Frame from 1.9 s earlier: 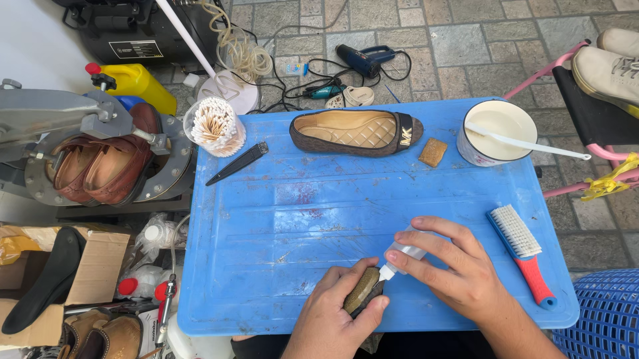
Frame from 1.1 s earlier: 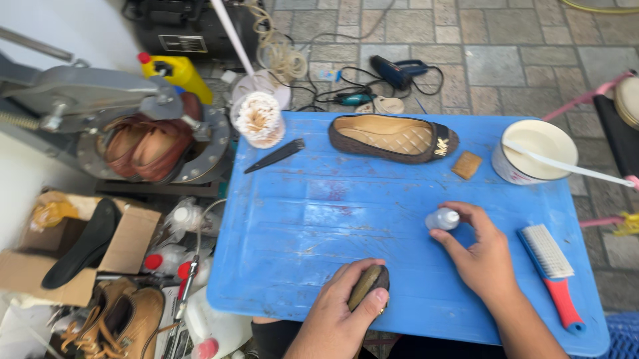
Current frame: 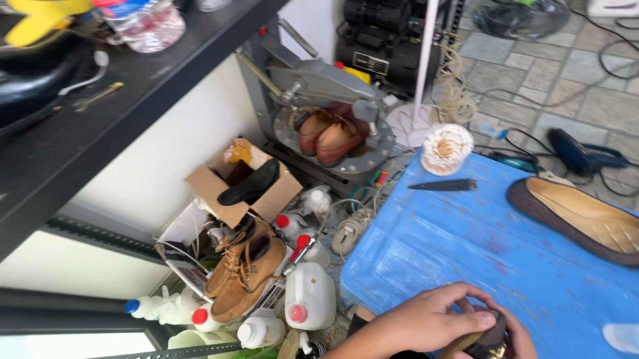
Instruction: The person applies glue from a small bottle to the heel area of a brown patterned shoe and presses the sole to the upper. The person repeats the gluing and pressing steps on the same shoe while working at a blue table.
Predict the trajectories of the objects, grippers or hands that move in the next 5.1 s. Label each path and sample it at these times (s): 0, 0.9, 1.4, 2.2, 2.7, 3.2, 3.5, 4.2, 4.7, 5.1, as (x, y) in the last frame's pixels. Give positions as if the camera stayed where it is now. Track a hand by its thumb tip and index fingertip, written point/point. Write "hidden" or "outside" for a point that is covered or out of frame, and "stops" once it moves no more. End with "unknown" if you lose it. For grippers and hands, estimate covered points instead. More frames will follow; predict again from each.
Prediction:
brown patterned flat shoe with gold logo: (481, 341) (484, 326) (479, 333) (470, 346) (468, 345) outside (458, 328) (473, 324) stops
black thread snips with rusty blades: hidden hidden hidden hidden (489, 311) (588, 352) outside hidden hidden hidden
left hand: (490, 322)/(489, 306) (85, 48)/(87, 50) (135, 54)/(89, 36) (315, 264)/(312, 252) (452, 315)/(454, 307) outside/(479, 343) (472, 353)/(514, 325) outside/(532, 336) outside/(538, 342) outside/(539, 341)
right hand: (466, 336)/(487, 297) (482, 309)/(487, 288) unknown

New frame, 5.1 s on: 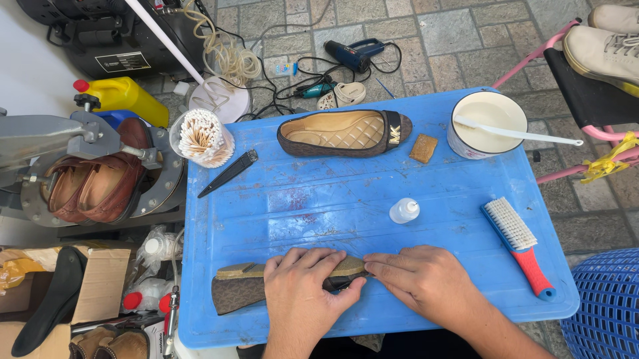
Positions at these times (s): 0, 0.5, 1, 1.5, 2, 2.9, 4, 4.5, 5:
right hand: (382, 281)/(372, 266) (374, 277)/(371, 263) (377, 274)/(370, 263) (373, 273)/(371, 261) (378, 275)/(373, 264) (382, 276)/(366, 261) (373, 269)/(368, 262) (378, 272)/(373, 262) (384, 275)/(372, 263)

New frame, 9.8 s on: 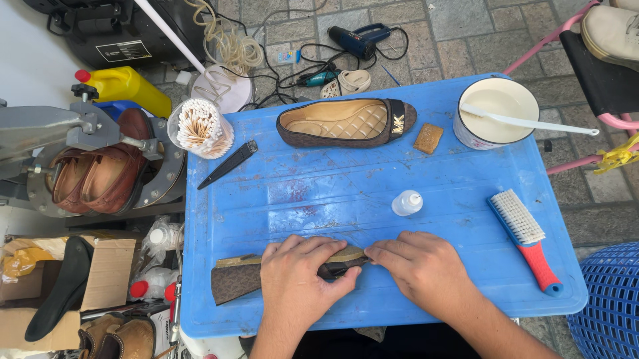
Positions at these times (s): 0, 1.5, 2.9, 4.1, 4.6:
small clear glue bottle: (406, 203) (406, 203) (399, 259) (415, 210) (415, 210)
black thread snips with rusty blades: hidden (461, 247) (461, 247) (444, 257) hidden
right hand: (384, 265)/(372, 251) (413, 239)/(424, 195) (402, 276)/(389, 239) (428, 262)/(434, 238) (378, 266)/(382, 256)

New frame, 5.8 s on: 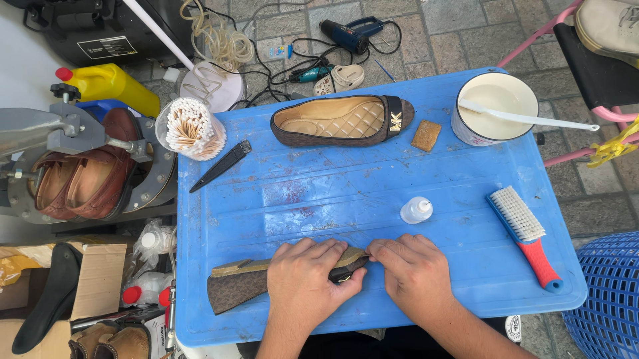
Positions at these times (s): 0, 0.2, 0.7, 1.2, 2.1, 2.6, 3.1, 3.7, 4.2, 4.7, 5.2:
left hand: (362, 273)/(343, 245) (361, 273)/(344, 245) (361, 272)/(344, 248) (359, 273)/(343, 245) (358, 274)/(342, 246) (355, 274)/(342, 247) (355, 275)/(342, 250) (355, 274)/(343, 247) (356, 274)/(344, 248) (357, 274)/(344, 246) (356, 288)/(342, 237)
right hand: (386, 256)/(373, 251) (387, 255)/(372, 250) (385, 259)/(375, 252) (386, 257)/(372, 249) (384, 250)/(371, 248) (378, 257)/(373, 254) (380, 263)/(372, 255) (381, 257)/(370, 254) (383, 258)/(368, 251) (379, 260)/(378, 255) (419, 255)/(419, 233)

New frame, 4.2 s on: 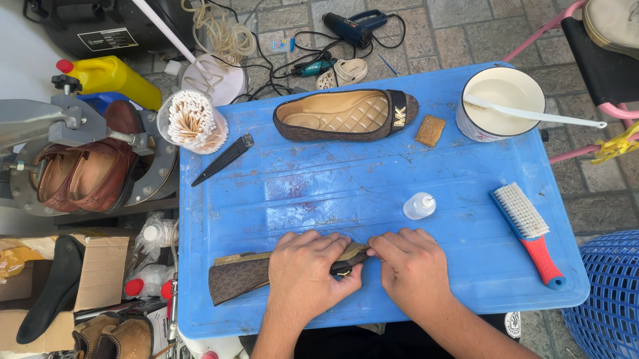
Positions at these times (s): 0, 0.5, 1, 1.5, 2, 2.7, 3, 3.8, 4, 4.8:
brown patterned flat shoe with gold logo: (286, 269) (286, 269) (286, 280) (367, 329) (383, 353) (386, 355) outside (373, 358) stops
black thread snips with rusty blades: hidden hidden (424, 241) (449, 235) stops
left hand: (359, 268)/(347, 242) (360, 269)/(346, 240) (359, 283)/(345, 232) (389, 330)/(362, 281) (376, 343)/(378, 308) (384, 342)/(378, 330) (383, 342)/(376, 336) (368, 326)/(362, 327) (367, 318)/(366, 310) (360, 337)/(379, 316)
right hand: (386, 252)/(371, 246) (381, 255)/(381, 250) (422, 250)/(422, 228) outside/(375, 274) outside/(375, 292) outside/(387, 300) outside/(386, 305) outside/(375, 307) outside/(383, 311) outside/(366, 331)

